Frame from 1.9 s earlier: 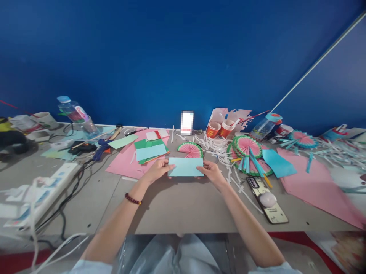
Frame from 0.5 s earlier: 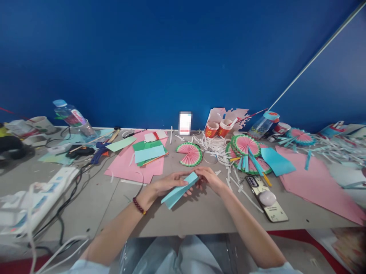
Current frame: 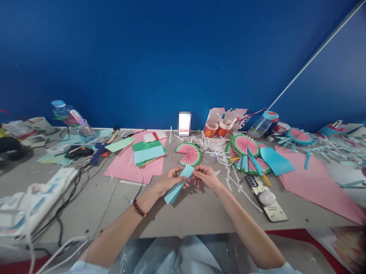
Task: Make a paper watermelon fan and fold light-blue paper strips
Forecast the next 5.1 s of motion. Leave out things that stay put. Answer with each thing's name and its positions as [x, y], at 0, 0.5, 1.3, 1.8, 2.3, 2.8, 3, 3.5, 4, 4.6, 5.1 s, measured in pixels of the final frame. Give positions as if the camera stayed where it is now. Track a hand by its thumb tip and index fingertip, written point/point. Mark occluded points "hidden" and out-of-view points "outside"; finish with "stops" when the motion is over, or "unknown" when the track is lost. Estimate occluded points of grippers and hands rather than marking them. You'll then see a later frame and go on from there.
light-blue paper strip: [179, 184] [179, 184] [178, 184] [178, 185] [180, 183] [187, 174] [187, 174] [193, 173] [197, 174] [193, 187] [193, 187]
left hand: [189, 178]/[190, 171] [190, 178]/[190, 171] [190, 178]/[190, 172] [190, 180]/[191, 171] [190, 180]/[190, 173] [188, 178]/[188, 174] [188, 179]/[189, 174] [198, 181]/[196, 174] [204, 185]/[200, 176] [189, 168]/[187, 170] [186, 167]/[185, 171]
right hand: [193, 172]/[193, 174] [192, 173]/[192, 175] [192, 173]/[192, 177] [191, 174]/[191, 177] [192, 171]/[193, 176] [199, 165]/[200, 169] [199, 165]/[199, 168] [202, 160]/[201, 163] [203, 159]/[201, 161] [193, 168]/[191, 168] [192, 168]/[191, 168]

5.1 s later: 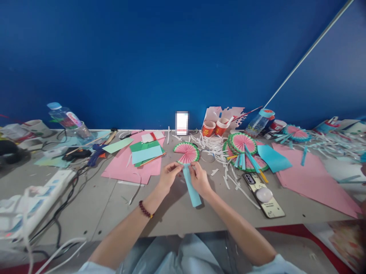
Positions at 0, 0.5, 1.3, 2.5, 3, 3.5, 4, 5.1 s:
light-blue paper strip: [192, 186] [193, 186] [194, 186] [194, 182] [195, 181] [195, 180] [197, 179] [198, 176]
left hand: [184, 167]/[183, 170] [188, 169]/[187, 174] [187, 170]/[186, 178] [190, 173]/[189, 182] [192, 175]/[190, 184] [193, 176]/[189, 186] [196, 178]/[193, 186] [200, 185]/[195, 189]
right hand: [190, 167]/[189, 168] [192, 167]/[191, 167] [193, 167]/[192, 168] [196, 164]/[195, 166] [197, 164]/[196, 166] [199, 162]/[199, 166] [200, 162]/[199, 164] [203, 160]/[202, 163]

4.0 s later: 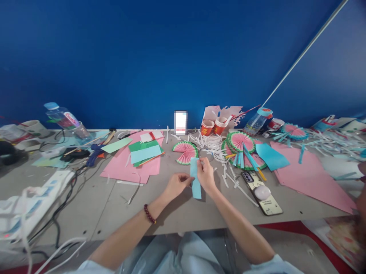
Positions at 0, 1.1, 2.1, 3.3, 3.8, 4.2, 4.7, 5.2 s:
light-blue paper strip: [196, 178] [197, 175] [198, 175] [197, 175] [201, 173] [206, 169] [194, 164] [190, 165]
left hand: [195, 177]/[192, 185] [199, 183]/[194, 188] [200, 186]/[197, 188] [196, 180]/[194, 186] [199, 188]/[196, 191] [199, 191]/[199, 192] [188, 170]/[187, 172] [182, 165]/[182, 165]
right hand: [199, 161]/[198, 163] [202, 159]/[201, 162] [203, 158]/[201, 160] [202, 160]/[200, 160] [206, 158]/[204, 158] [213, 154]/[211, 155] [207, 156]/[206, 158] [200, 162]/[201, 163]

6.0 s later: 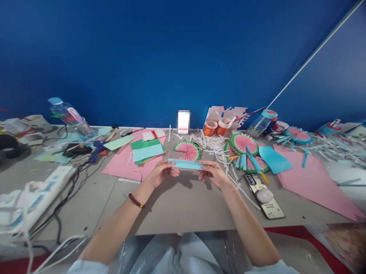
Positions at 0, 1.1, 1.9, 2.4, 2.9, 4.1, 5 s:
light-blue paper strip: [186, 164] [179, 183] [179, 184] [178, 184] [179, 184] [180, 186] [180, 188]
left hand: [175, 163]/[179, 161] [190, 175]/[191, 172] [189, 173]/[188, 180] [190, 175]/[187, 179] [189, 175]/[188, 180] [190, 174]/[188, 181] [192, 176]/[191, 181]
right hand: [201, 166]/[196, 162] [193, 169]/[192, 173] [191, 170]/[191, 173] [191, 170]/[191, 176] [191, 172]/[190, 173] [190, 170]/[190, 171] [189, 170]/[190, 177]

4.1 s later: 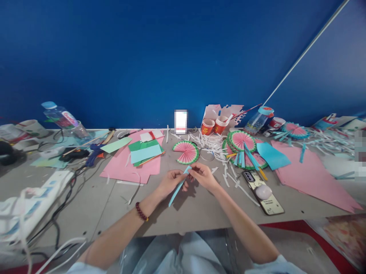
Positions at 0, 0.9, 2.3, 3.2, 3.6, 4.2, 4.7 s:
light-blue paper strip: [179, 186] [180, 188] [179, 188] [183, 184] [183, 182] [188, 176] [189, 174]
left hand: [189, 173]/[187, 180] [191, 176]/[190, 181] [191, 176]/[190, 181] [192, 180]/[194, 179] [191, 179]/[193, 178] [191, 175]/[193, 179] [189, 175]/[192, 180]

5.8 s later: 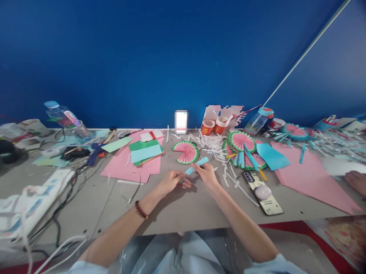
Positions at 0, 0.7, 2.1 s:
left hand: [189, 173]/[190, 179] [190, 175]/[190, 179] [185, 171]/[186, 172]

